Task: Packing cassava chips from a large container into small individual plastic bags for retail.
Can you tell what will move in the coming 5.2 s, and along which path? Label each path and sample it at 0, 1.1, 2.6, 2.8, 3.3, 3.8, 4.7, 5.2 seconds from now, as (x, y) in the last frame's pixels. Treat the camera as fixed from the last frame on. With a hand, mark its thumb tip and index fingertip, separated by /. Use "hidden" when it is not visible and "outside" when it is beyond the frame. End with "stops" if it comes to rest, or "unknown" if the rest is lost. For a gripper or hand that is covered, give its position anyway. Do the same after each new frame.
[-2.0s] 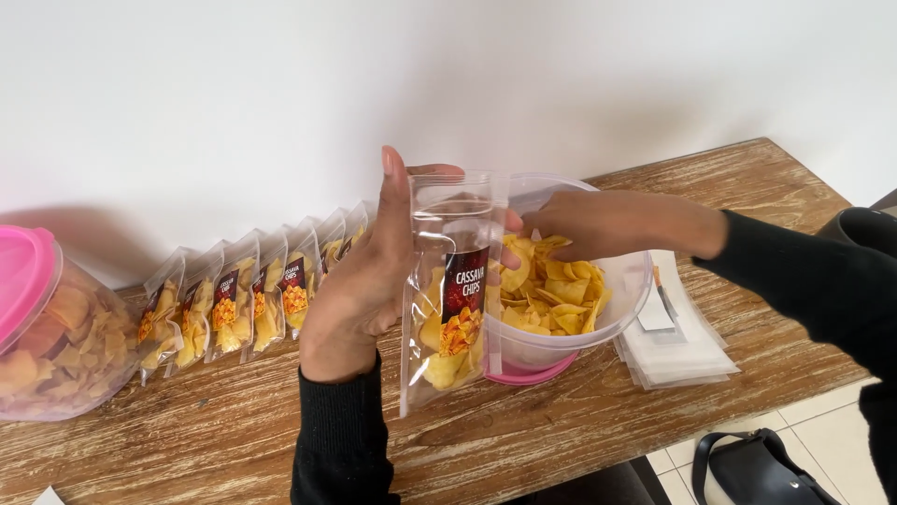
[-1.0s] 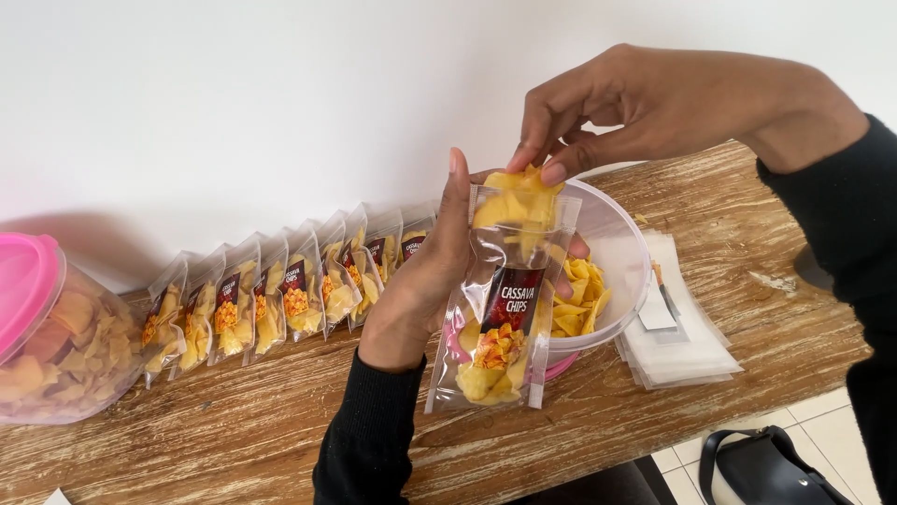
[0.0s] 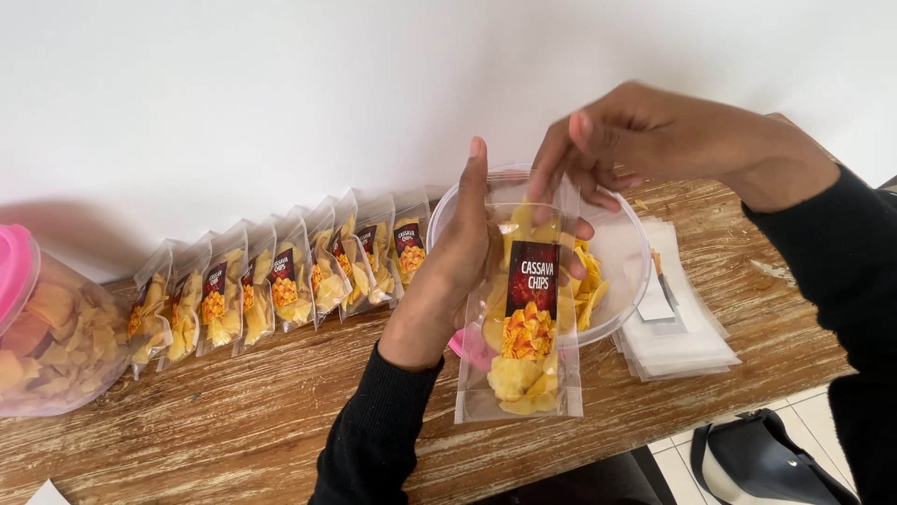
clear cassava chips pouch: (526, 295) (508, 302) (535, 324) (527, 327) (508, 318) (460, 304) (496, 311) (514, 327)
small yellow chip: hidden outside (595, 176) hidden hidden hidden hidden hidden
handful of yellow chips: hidden hidden hidden hidden hidden (524, 251) (510, 227) (534, 253)
left hand: (475, 144)/(574, 175) (444, 188)/(556, 225) (512, 198)/(567, 219) (486, 196)/(583, 219) (485, 201)/(564, 182) (438, 165)/(477, 182) (467, 196)/(515, 175) (523, 219)/(528, 198)
right hand: (576, 140)/(531, 200) outside (661, 168)/(626, 170) (587, 180)/(535, 174) (591, 252)/(553, 275) (540, 278)/(503, 244) (498, 207)/(494, 216) (544, 232)/(524, 232)

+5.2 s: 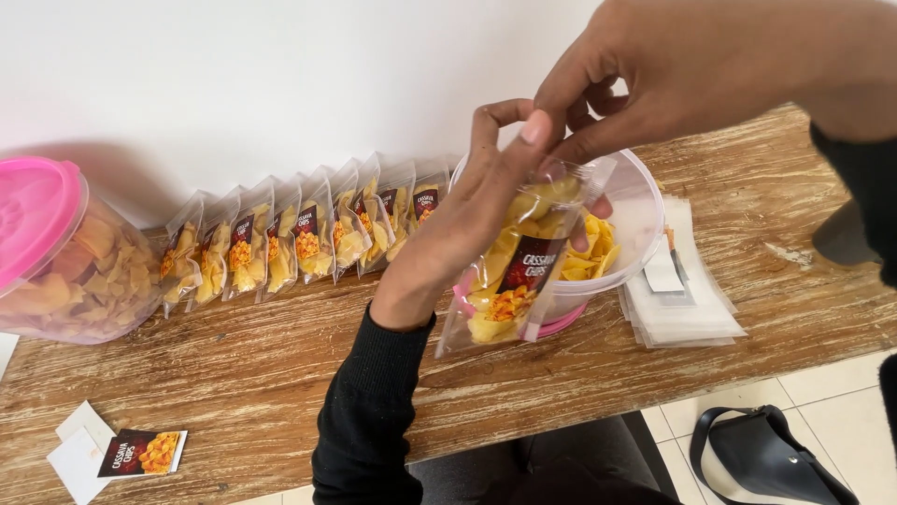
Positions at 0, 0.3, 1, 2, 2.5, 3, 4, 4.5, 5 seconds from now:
clear cassava chips pouch: (524, 255) (528, 250) (536, 282) (571, 241) (580, 219) (562, 222) (551, 188) (566, 195) (578, 217)
left hand: (539, 131)/(545, 134) (543, 132)/(552, 116) (597, 180)/(579, 161) (591, 186)/(588, 193) (555, 162)/(534, 178) (535, 141)/(554, 151) (468, 134)/(511, 106) (487, 135)/(526, 82) (494, 146)/(530, 85)
right hand: (558, 172)/(539, 174) (565, 167)/(562, 167) (593, 227)/(585, 255) (614, 186)/(624, 138) (640, 148)/(635, 159) (636, 160)/(618, 147) (658, 143)/outside (624, 211)/(645, 59) (616, 158)/(646, 43)

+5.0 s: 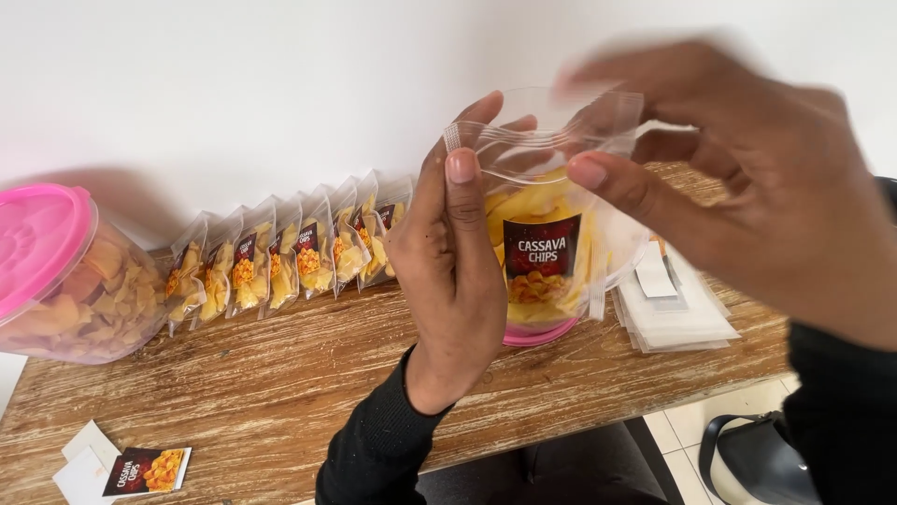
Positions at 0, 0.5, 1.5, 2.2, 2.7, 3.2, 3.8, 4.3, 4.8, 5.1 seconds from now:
clear cassava chips pouch: (544, 231) (544, 265) (550, 256) (391, 171) (435, 137) (464, 156) (419, 181) (436, 187) (425, 231) (425, 231)
left hand: (463, 169)/(497, 112) (492, 183)/(524, 175) (563, 199)/(558, 189) (302, 120)/(348, 73) (408, 223)/(404, 175) (444, 265)/(438, 205) (437, 268)/(425, 201) (427, 264)/(416, 204) (423, 262)/(402, 208) (456, 255)/(437, 177)
right hand: (578, 177)/(595, 75) (590, 252)/(573, 263) (582, 188)/(556, 177) (436, 133)/(448, 156) (454, 98)/(454, 104) (462, 138)/(473, 137) (417, 141)/(436, 161) (425, 152)/(448, 163) (398, 155)/(403, 150) (549, 64)/(541, 58)

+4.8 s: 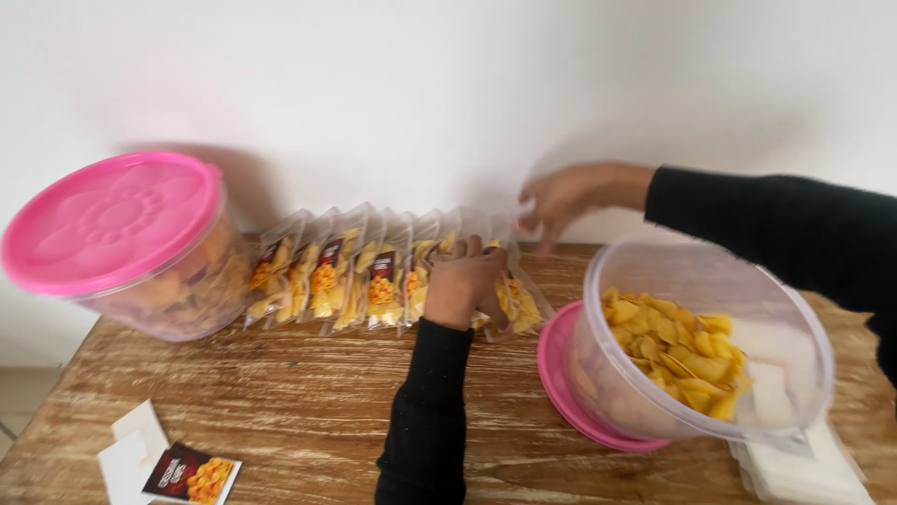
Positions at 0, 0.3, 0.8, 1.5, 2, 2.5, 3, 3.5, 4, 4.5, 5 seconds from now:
clear cassava chips pouch: (792, 442) (792, 442) (792, 442) (786, 417) (794, 423) outside (866, 307) (823, 295) (671, 193) (619, 199) (753, 248)
open clear plastic tub of chips: (691, 346) (691, 346) (645, 341) (679, 300) (679, 300) (679, 300) (679, 300) (679, 300) (700, 298) (674, 338) (699, 344)
loose round pink lid: (612, 379) (612, 379) (627, 411) (652, 365) (652, 365) (652, 365) (652, 365) (652, 365) (644, 356) (615, 388) (618, 398)
left hand: (512, 331)/(498, 266) (574, 348)/(568, 256) (550, 434)/(567, 394) (770, 480)/(750, 452) outside/(851, 464) outside outside (792, 318)/(781, 347) (667, 273)/(668, 342) (614, 278)/(615, 324) (756, 311)/(748, 355)
right hand: (525, 221)/(522, 212) (802, 202)/(769, 184) (663, 480)/(658, 458) (799, 485)/(768, 443) (816, 468)/(810, 480) outside outside/(886, 296) (834, 311)/(835, 348) (782, 426)/(772, 350) (689, 450)/(677, 408) (805, 305)/(796, 302)

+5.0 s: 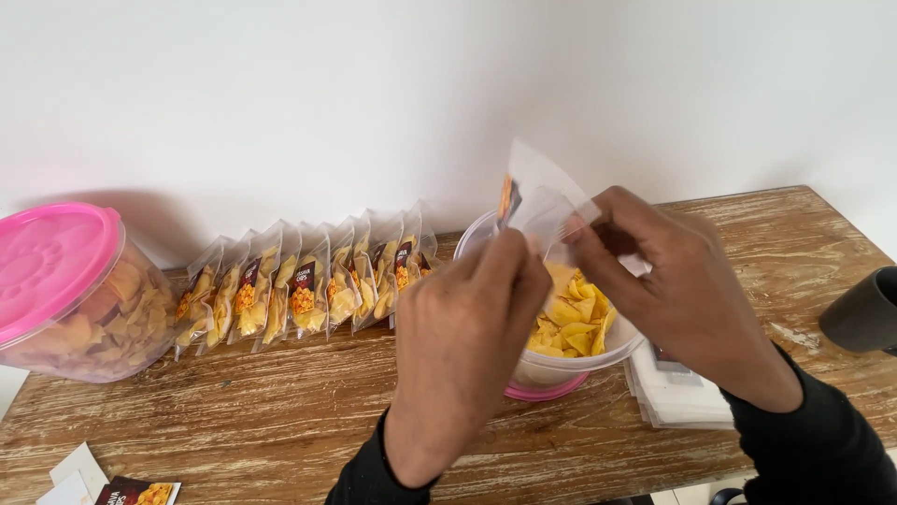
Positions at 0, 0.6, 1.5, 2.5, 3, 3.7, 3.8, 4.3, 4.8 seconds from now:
clear cassava chips pouch: (540, 203) (557, 231) (402, 248) (473, 255) (464, 268) (462, 290) (461, 288) (463, 288) (453, 288)
handful of yellow chips: hidden hidden hidden hidden (526, 252) (597, 214) (600, 219) (598, 224) (601, 211)
left hand: (524, 254)/(519, 291) (558, 262)/(532, 283) (463, 265)/(420, 193) (514, 282)/(508, 204) (511, 304)/(486, 219) (580, 308)/(523, 210) (576, 308)/(523, 212) (570, 324)/(534, 213) (556, 316)/(529, 218)
right hand: (565, 243)/(573, 242) (604, 292)/(578, 299) (528, 300)/(485, 284) (503, 306)/(500, 301) (533, 268)/(539, 273) (609, 235)/(596, 220) (606, 245)/(587, 229) (602, 249)/(573, 211) (604, 221)/(589, 199)

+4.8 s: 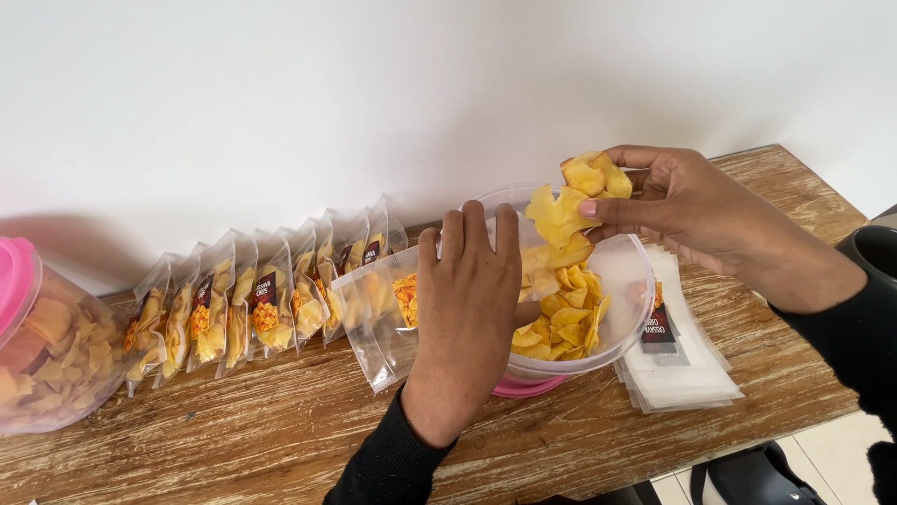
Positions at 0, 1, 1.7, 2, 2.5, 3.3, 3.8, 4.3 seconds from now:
handful of yellow chips: (577, 201) (577, 226) (543, 236) (532, 231) (505, 244) hidden hidden hidden
left hand: (537, 313)/(500, 212) (558, 317)/(507, 206) (558, 306)/(490, 202) (548, 289)/(495, 194) (537, 282)/(475, 191) (523, 290)/(471, 205) (519, 309)/(470, 209) (555, 294)/(486, 190)
right hand: (582, 213)/(564, 187) (580, 233)/(581, 203) (561, 226)/(531, 218) (544, 220)/(517, 219) (519, 225)/(493, 230) (533, 353)/(452, 317) (550, 213)/(526, 187) (543, 242)/(514, 226)

